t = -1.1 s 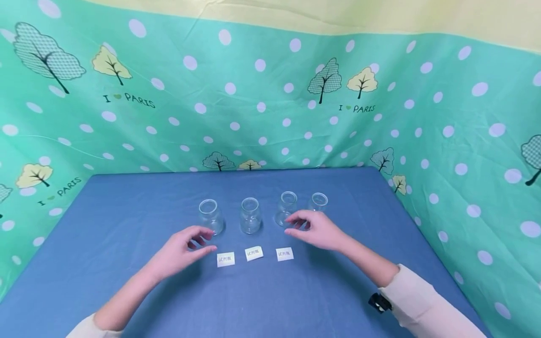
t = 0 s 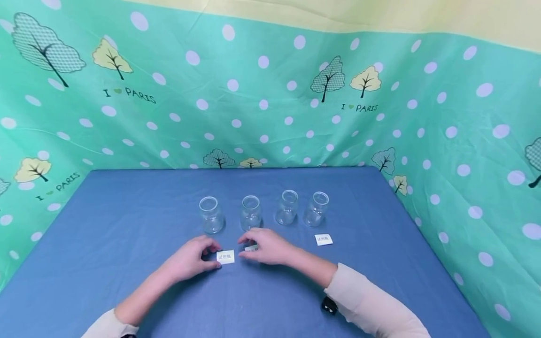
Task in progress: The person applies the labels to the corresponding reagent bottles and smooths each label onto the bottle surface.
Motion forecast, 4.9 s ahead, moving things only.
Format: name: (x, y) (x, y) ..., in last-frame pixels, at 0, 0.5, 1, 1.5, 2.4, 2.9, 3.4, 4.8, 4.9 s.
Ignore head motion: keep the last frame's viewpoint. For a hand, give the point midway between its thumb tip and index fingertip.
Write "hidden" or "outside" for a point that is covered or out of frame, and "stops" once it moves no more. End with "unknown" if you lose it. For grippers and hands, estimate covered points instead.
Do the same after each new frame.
white printed label: (225, 257) (225, 257) (225, 257) (227, 253) (234, 250) (233, 245) (239, 250) (247, 242) (248, 241)
left hand: (216, 260) (215, 261) (216, 261) (215, 257) (221, 259) (223, 255) (233, 255) stops
right hand: (235, 252) (226, 258) (225, 260) (228, 255) (234, 252) (232, 251) (236, 254) (250, 244) (252, 242)

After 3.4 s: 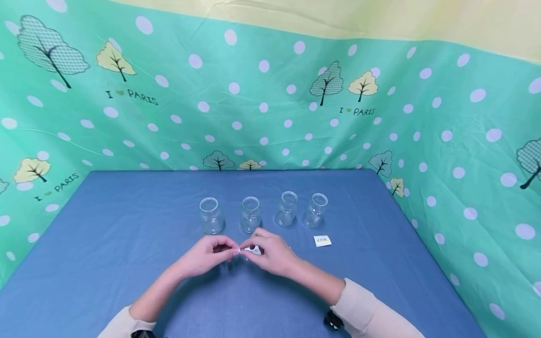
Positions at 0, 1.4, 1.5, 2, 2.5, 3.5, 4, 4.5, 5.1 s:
white printed label: (239, 250) (247, 242) (248, 241) (257, 236) (259, 236) (258, 239) (258, 239) (255, 239) (252, 241)
pale label backing paper: hidden (240, 245) (240, 245) (236, 247) (227, 254) (216, 259) stops
left hand: (234, 255) (232, 254) (231, 254) (226, 256) (217, 261) (201, 268) (201, 261) (216, 253) (237, 249)
right hand: (237, 254) (250, 244) (252, 242) (262, 236) (264, 236) (263, 239) (263, 239) (260, 239) (256, 242)

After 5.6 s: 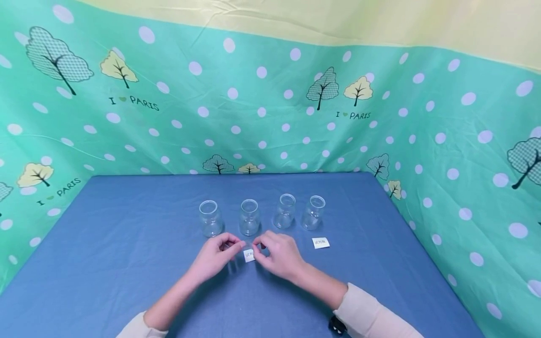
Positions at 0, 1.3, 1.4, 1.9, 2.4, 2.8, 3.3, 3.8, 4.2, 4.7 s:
white printed label: (249, 244) (247, 243) (246, 243) (239, 243) (226, 240) (218, 237) (213, 234) stops
left hand: (240, 248) (235, 246) (234, 247) (227, 245) (215, 244) (206, 242) (201, 239) (199, 236) stops
right hand: (250, 249) (250, 244) (251, 242) (243, 240) (231, 240) (221, 238) (216, 234) (214, 231) stops

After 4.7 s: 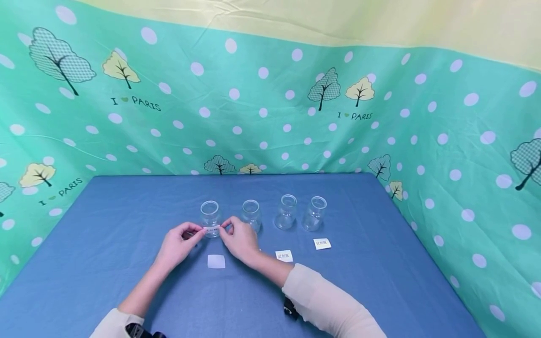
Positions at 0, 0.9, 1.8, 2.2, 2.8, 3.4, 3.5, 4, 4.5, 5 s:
left hand: (199, 233) (198, 223) (198, 223) (199, 224) (196, 225) (196, 233) (200, 235) (227, 245) (243, 254) (245, 260)
right hand: (216, 229) (212, 221) (215, 220) (213, 225) (215, 224) (222, 239) (225, 244) (244, 249) (254, 254) (254, 257)

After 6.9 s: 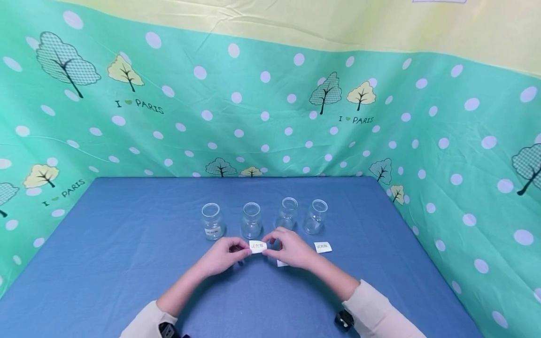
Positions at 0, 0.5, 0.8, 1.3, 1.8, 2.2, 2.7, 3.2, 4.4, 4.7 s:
white printed label: (258, 247) (255, 242) (255, 243) (255, 248) (256, 248) (256, 247) (256, 246) (259, 244) (270, 235) (273, 231)
right hand: (259, 250) (260, 243) (255, 248) (252, 252) (252, 252) (252, 252) (253, 250) (261, 246) (275, 234) (279, 233)

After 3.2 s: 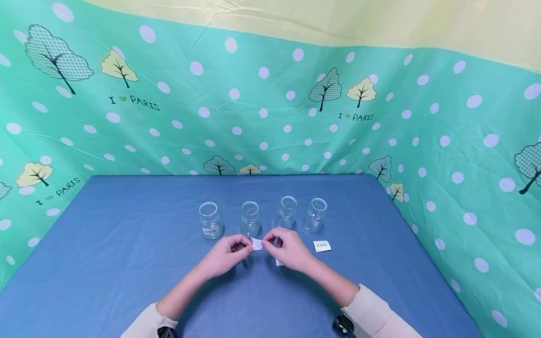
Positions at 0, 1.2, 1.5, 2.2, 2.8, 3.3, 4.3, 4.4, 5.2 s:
white printed label: (258, 244) (269, 234) (272, 231) (271, 233) (271, 234) (269, 235) (268, 237) (268, 237) (262, 239)
pale label backing paper: (255, 245) (257, 242) (256, 245) (257, 253) (256, 254) (255, 255) stops
left hand: (249, 252) (246, 253) (248, 253) (248, 261) (244, 262) (241, 262) (240, 257) (240, 255) (252, 244)
right hand: (259, 246) (274, 234) (278, 232) (276, 234) (276, 235) (275, 236) (273, 238) (273, 238) (266, 240)

